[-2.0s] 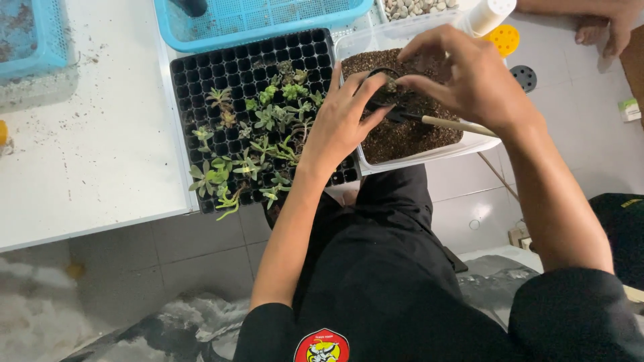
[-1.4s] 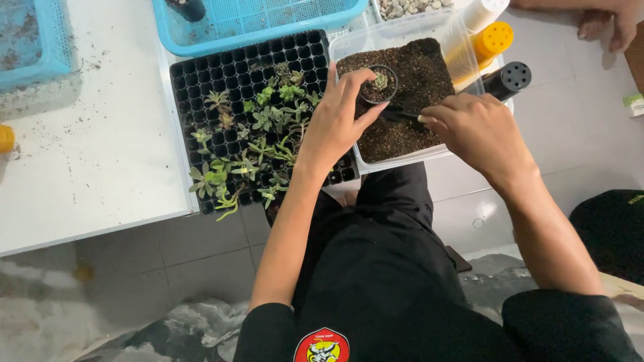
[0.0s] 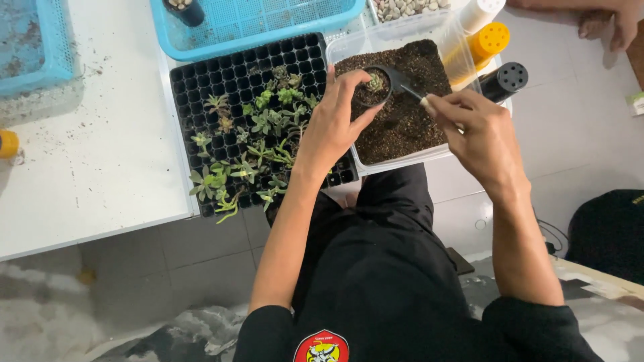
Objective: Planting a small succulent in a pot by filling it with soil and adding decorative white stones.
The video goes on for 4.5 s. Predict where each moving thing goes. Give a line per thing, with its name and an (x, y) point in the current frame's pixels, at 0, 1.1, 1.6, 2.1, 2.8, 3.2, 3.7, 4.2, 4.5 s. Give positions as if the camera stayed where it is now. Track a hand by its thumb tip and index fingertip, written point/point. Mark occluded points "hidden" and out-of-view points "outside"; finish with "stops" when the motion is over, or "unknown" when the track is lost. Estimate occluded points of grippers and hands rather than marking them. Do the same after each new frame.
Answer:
small trowel with wooden handle: (430, 107) (399, 137) (398, 134) (439, 124) (434, 115) stops
right hand: (432, 108)/(431, 96) (400, 143)/(397, 131) (399, 139)/(395, 127) (450, 137)/(446, 115) (435, 127)/(426, 112) (441, 119)/(431, 106) (438, 115)/(430, 102) (440, 117)/(430, 112) (432, 116)/(427, 110)

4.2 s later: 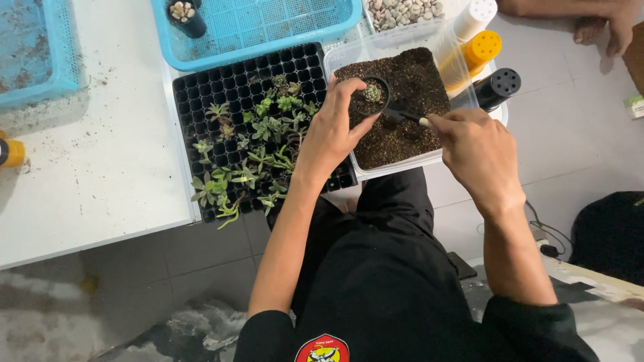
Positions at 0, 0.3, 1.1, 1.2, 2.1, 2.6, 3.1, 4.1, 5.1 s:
left hand: (376, 116)/(365, 88) (374, 118)/(363, 88) (374, 121)/(360, 88) (374, 122)/(360, 88) (374, 121)/(360, 88) (374, 123)/(360, 89) (374, 119)/(353, 84) (375, 120)/(349, 79) (371, 124)/(362, 82)

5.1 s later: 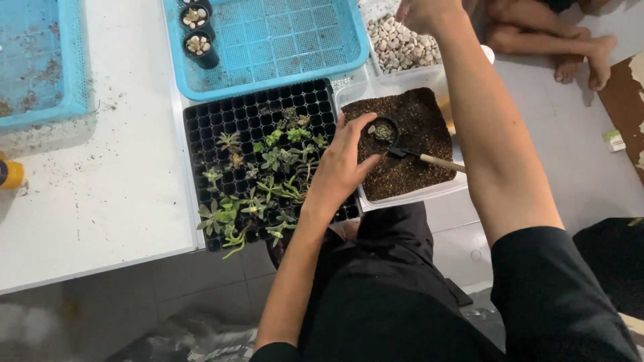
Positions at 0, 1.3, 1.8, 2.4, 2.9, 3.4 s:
right hand: (414, 17)/(397, 22) (403, 33)/(403, 32) (391, 56)/(391, 49) (389, 120)/(391, 114) (402, 122)/(392, 119) (403, 123)/(386, 121)

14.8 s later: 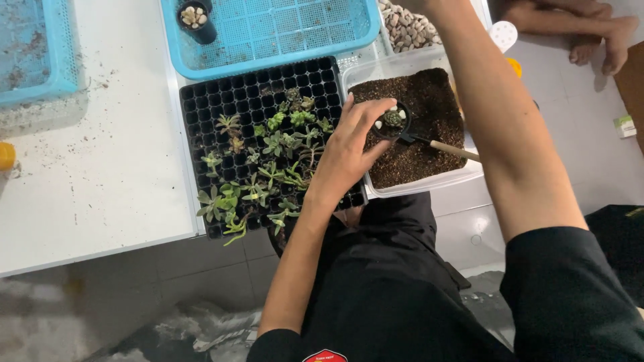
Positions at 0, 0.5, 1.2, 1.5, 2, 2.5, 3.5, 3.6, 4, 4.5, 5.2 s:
left hand: (392, 139)/(396, 100) (391, 135)/(390, 110) (390, 136)/(387, 105) (389, 136)/(387, 103) (389, 136)/(388, 104) (388, 136)/(388, 110) (390, 135)/(389, 115) (390, 135)/(389, 115) (390, 133)/(389, 115) (389, 135)/(389, 112) (391, 134)/(391, 108)

